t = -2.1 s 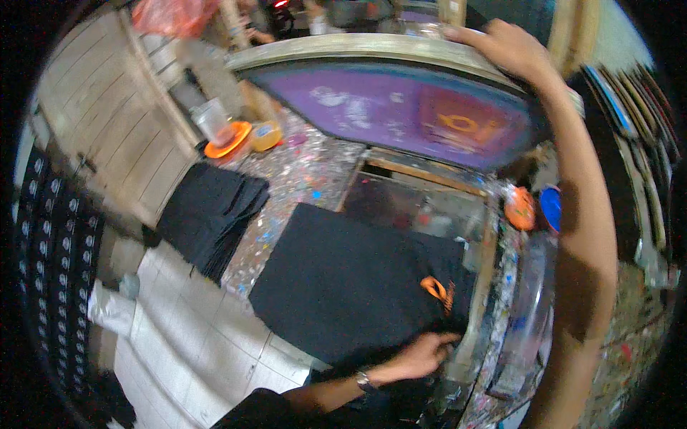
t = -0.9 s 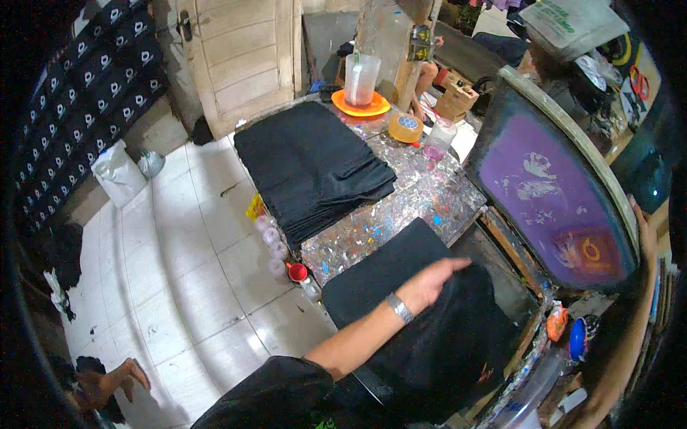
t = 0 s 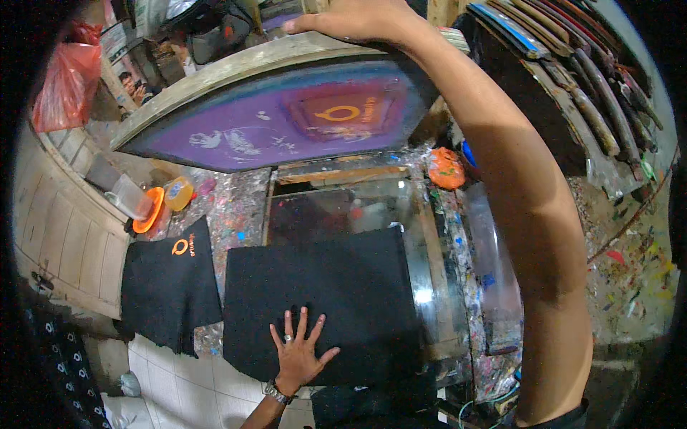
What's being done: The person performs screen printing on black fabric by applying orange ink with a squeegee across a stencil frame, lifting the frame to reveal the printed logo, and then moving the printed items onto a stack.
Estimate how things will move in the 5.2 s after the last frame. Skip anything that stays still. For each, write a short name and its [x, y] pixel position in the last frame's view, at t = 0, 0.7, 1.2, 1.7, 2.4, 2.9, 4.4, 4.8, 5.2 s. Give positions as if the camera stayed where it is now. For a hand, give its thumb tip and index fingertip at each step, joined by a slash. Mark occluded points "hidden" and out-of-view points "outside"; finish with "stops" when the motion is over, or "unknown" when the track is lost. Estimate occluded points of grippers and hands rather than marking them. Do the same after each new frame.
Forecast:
purple screen printing frame: [290, 107] [293, 244] [309, 251] [314, 251] [318, 248] [316, 253] [297, 139] [283, 125] [275, 122]
small clear squeegee: [288, 24] [351, 268] [361, 246] [360, 222] [372, 266] [360, 305] [296, 49] [312, 33] [324, 22]
black fabric piece: [320, 306] [320, 306] [320, 306] [320, 306] [320, 306] [320, 306] [316, 310] [320, 315] [332, 315]
left hand: [339, 350]/[322, 320] [267, 304]/[259, 290] [299, 327]/[296, 323] [299, 333]/[298, 335] [304, 324]/[307, 329] [294, 330]/[298, 334] [401, 328]/[390, 322] [415, 320]/[416, 308] [282, 315]/[263, 313]
right hand: [294, 25]/[344, 22] [344, 270]/[357, 238] [365, 248]/[369, 236] [367, 228]/[367, 213] [375, 267]/[377, 254] [365, 308]/[369, 296] [295, 63]/[357, 58] [288, 34]/[349, 29] [325, 23]/[368, 27]

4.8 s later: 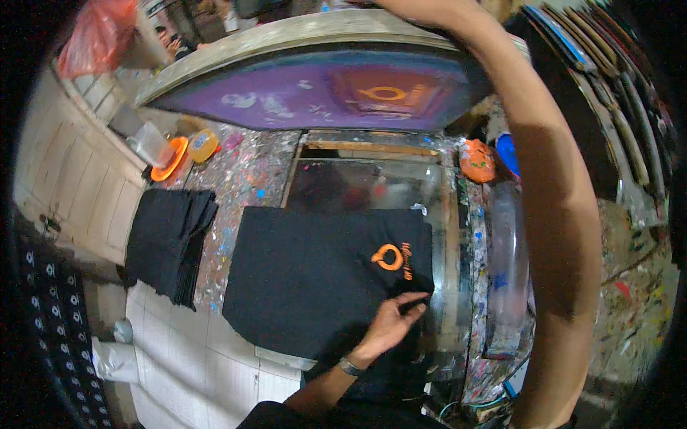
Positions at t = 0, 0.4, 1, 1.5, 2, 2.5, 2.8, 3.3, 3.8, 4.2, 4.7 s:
purple screen printing frame: [327, 80] [316, 80] [335, 66] [306, 78] [347, 68] [323, 155] [338, 219] stops
small clear squeegee: outside outside outside outside outside [366, 106] [366, 264] [377, 222] [368, 256] [382, 200] [368, 286]
black fabric piece: [327, 284] [336, 287] [346, 288] [182, 238] [177, 234] stops
left hand: [423, 305]/[427, 294] [290, 279]/[271, 273] [269, 234]/[287, 223] [112, 245]/[116, 245] [377, 325]/[373, 291] [312, 259]/[282, 217] [297, 290]/[303, 283] [305, 296]/[316, 305] [308, 299]/[311, 302] [302, 295]/[313, 308] [304, 296]/[308, 301]
right hand: outside outside/[425, 3] outside outside outside [352, 106]/[407, 101] [365, 272]/[376, 251] [384, 228]/[384, 218] [369, 255]/[370, 244] [383, 206]/[394, 195] [371, 288]/[377, 279]

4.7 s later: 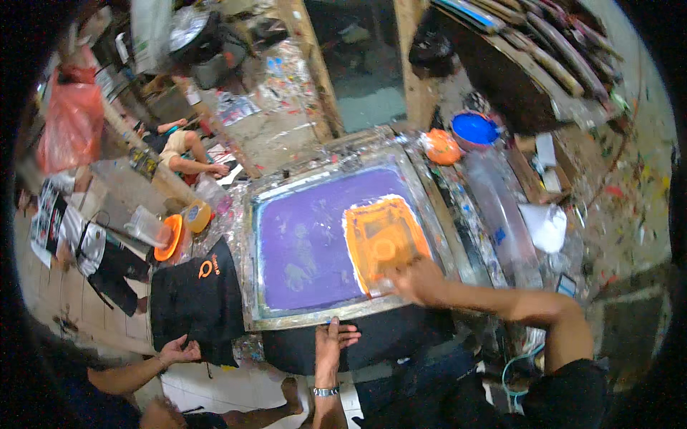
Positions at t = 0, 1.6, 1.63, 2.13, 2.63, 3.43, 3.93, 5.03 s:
purple screen printing frame: [338, 238] [312, 219] [306, 213] [304, 125] [283, 131] [302, 103] [289, 116] [300, 105]
small clear squeegee: [386, 285] [354, 200] [342, 179] [312, 102] [290, 44] hidden hidden [290, 45]
black fabric piece: [360, 341] [360, 341] [360, 341] [347, 302] [360, 307] [374, 288] [193, 300] [192, 302]
left hand: [334, 318]/[339, 323] [293, 280]/[295, 272] [329, 274]/[321, 265] [418, 293]/[410, 287] [406, 323]/[401, 321] [293, 246]/[305, 234] [150, 335]/[153, 329] [409, 303]/[389, 274]
right hand: [389, 286]/[392, 276] [352, 220]/[384, 193] [344, 199]/[380, 170] [295, 58]/[336, 44] [295, 46]/[331, 43] [337, 14]/[351, 15] [331, 23]/[353, 20] [287, 56]/[322, 42]

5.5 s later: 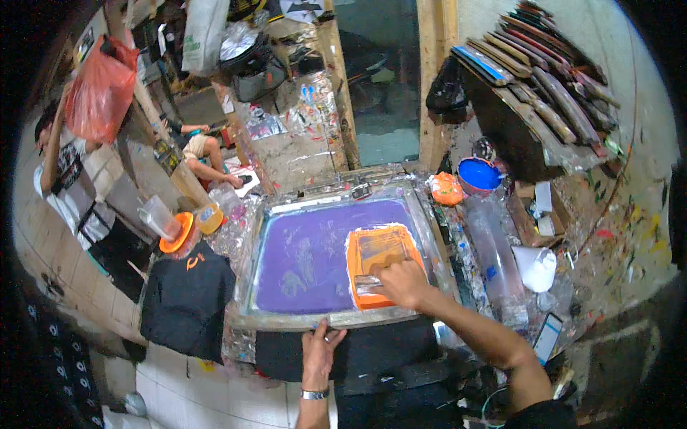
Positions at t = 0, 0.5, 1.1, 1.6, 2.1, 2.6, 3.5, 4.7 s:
purple screen printing frame: [335, 257] [341, 261] [341, 264] [343, 260] [350, 258] [334, 219] [312, 149] [314, 142]
small clear squeegee: [372, 284] [377, 234] [377, 251] [374, 236] [381, 309] [359, 185] hidden hidden
black fabric piece: [349, 352] [349, 352] [349, 352] [349, 352] [349, 352] [349, 352] [353, 318] [184, 279]
left hand: [325, 318]/[328, 315] [333, 332]/[334, 337] [331, 333]/[333, 338] [331, 331]/[332, 336] [327, 328]/[335, 336] [328, 272]/[314, 263] [282, 338]/[263, 339] [137, 292]/[143, 286]
right hand: [375, 290]/[383, 272] [381, 242]/[386, 233] [380, 262]/[383, 251] [374, 250]/[378, 239] [384, 316]/[392, 302] [352, 192]/[383, 173] [329, 73]/[356, 65] [368, 64]/[386, 67]

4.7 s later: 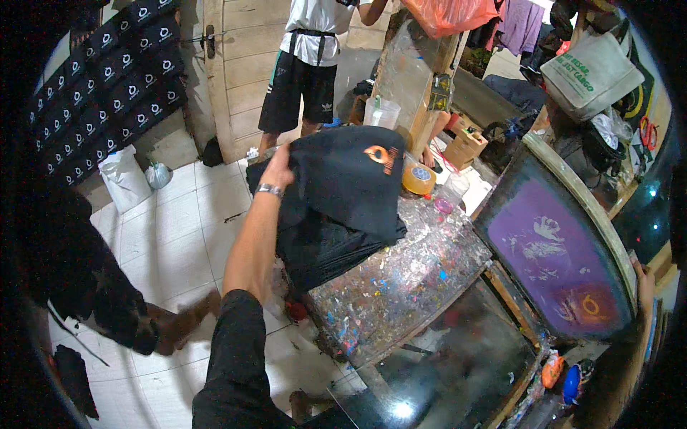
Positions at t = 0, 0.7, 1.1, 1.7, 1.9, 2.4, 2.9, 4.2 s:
purple screen printing frame: [558, 247] [558, 250] [550, 251] [568, 268] [574, 268] [575, 271] [584, 276] [585, 283]
small clear squeegee: hidden hidden [623, 250] [634, 260] [633, 258] [630, 253] [626, 248] [624, 252]
black fabric piece: [346, 184] [318, 194] stops
thin bunch of black fabric pieces: hidden [366, 235] [354, 229] [433, 346] [444, 354] [430, 361] [415, 355] [411, 339]
left hand: [298, 143]/[311, 146] [370, 244]/[365, 230] [361, 206]/[357, 211] [478, 384]/[483, 368] [446, 407]/[457, 392] outside [402, 342]/[405, 314] [428, 329]/[431, 330]

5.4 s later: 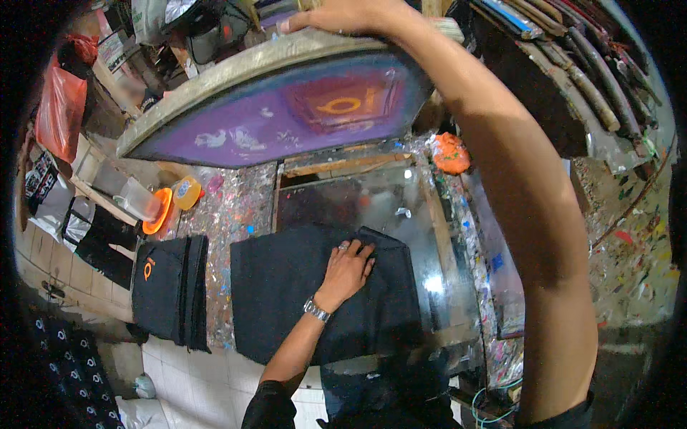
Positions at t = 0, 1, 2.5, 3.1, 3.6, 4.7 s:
purple screen printing frame: [284, 107] [288, 112] [317, 242] [324, 235] [330, 238] [286, 109]
small clear squeegee: [284, 26] [284, 32] [369, 279] [367, 245] [366, 298] [275, 34]
thin bunch of black fabric pieces: [322, 295] [333, 346] [333, 346] [333, 346] [333, 346] [329, 298]
left hand: [373, 263]/[375, 246] [368, 309]/[350, 279] [320, 324]/[323, 327] [316, 320]/[321, 326] [314, 318]/[326, 326] [425, 321]/[429, 303]
right hand: [295, 24]/[339, 16] [291, 30]/[336, 21] [377, 271]/[379, 257] [363, 249]/[370, 233] [371, 306]/[382, 290] [288, 31]/[336, 23]

